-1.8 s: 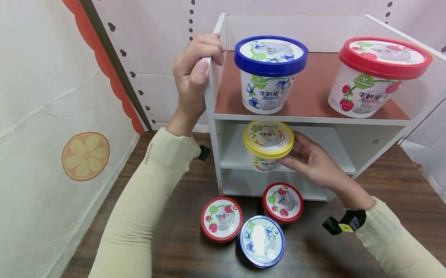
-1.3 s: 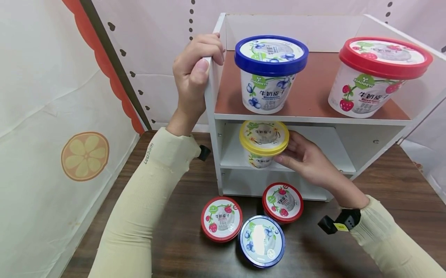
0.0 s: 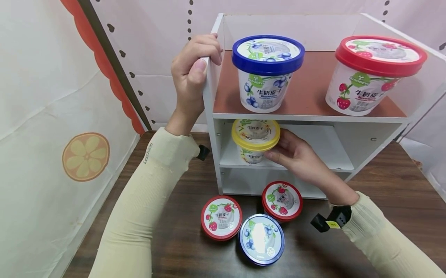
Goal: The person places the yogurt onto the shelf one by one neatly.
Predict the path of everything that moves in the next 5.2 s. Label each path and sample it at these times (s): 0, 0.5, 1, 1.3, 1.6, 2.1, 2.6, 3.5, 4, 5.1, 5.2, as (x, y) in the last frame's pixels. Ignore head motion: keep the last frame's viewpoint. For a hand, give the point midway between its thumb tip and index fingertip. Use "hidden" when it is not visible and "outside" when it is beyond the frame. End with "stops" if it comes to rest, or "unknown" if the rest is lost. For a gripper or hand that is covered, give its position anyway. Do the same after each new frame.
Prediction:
right hand: (258, 142) (266, 143) (273, 151) (281, 155) (288, 163) (293, 185) (292, 196) (284, 197) (277, 201) stops

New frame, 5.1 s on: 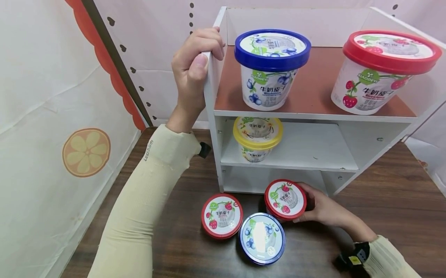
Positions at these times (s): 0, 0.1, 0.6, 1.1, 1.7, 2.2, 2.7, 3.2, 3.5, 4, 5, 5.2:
red-lidded strawberry yogurt cup: (285, 201) (286, 200) (291, 199) (294, 199) (300, 196) (306, 196) (317, 192) (331, 184) (339, 177) (346, 170) (340, 158) (340, 157)
right hand: (280, 200) (282, 199) (287, 198) (291, 198) (298, 196) (303, 197) (313, 193) (327, 185) (335, 180) (339, 174) (336, 165) (336, 164)

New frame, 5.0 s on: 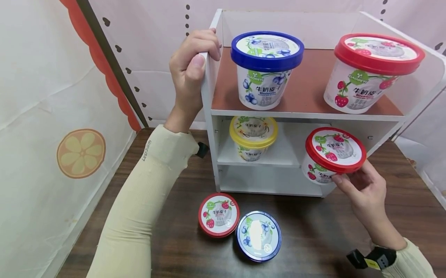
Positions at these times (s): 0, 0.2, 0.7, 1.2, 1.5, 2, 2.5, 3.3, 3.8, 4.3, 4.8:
red-lidded strawberry yogurt cup: (333, 156) (333, 155) (332, 150) (331, 144) (331, 142) stops
right hand: (330, 163) (329, 161) (331, 157) (327, 154) (327, 151) (327, 147) (330, 151) (337, 160) (339, 169) (321, 183) (293, 196)

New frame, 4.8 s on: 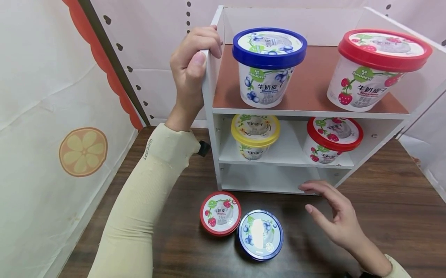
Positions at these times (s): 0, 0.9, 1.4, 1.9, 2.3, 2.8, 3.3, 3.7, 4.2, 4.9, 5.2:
blue-lidded blueberry yogurt cup: (261, 235) (261, 235) (261, 235) (261, 235) (260, 235) (262, 233) (264, 229) (267, 221) (269, 211) (269, 197) (269, 195)
right hand: (295, 195) (272, 224) (266, 230) (258, 233) (256, 232) (258, 230) (260, 225) (262, 218) (265, 208) (266, 197) (267, 193)

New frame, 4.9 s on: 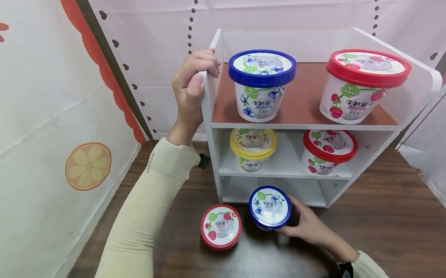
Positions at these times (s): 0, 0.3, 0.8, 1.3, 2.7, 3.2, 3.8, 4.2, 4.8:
blue-lidded blueberry yogurt cup: (270, 209) (270, 206) (265, 198) (262, 195) (256, 191) (254, 188) (251, 187) stops
right hand: (267, 209) (267, 205) (264, 196) (260, 192) (256, 189) (253, 188) (250, 186) stops

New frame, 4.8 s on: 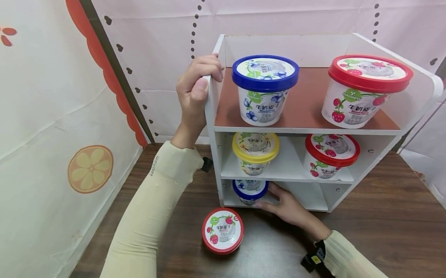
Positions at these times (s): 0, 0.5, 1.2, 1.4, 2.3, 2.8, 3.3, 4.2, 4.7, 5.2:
red-lidded strawberry yogurt cup: (223, 231) (223, 231) (223, 231) (223, 231) (223, 231) (223, 231) (228, 232) (241, 229) (256, 225) (272, 221)
right hand: (251, 190) (258, 192) (255, 214) (249, 220) (228, 226) (224, 229) (228, 229) (241, 225) (255, 223) (271, 219)

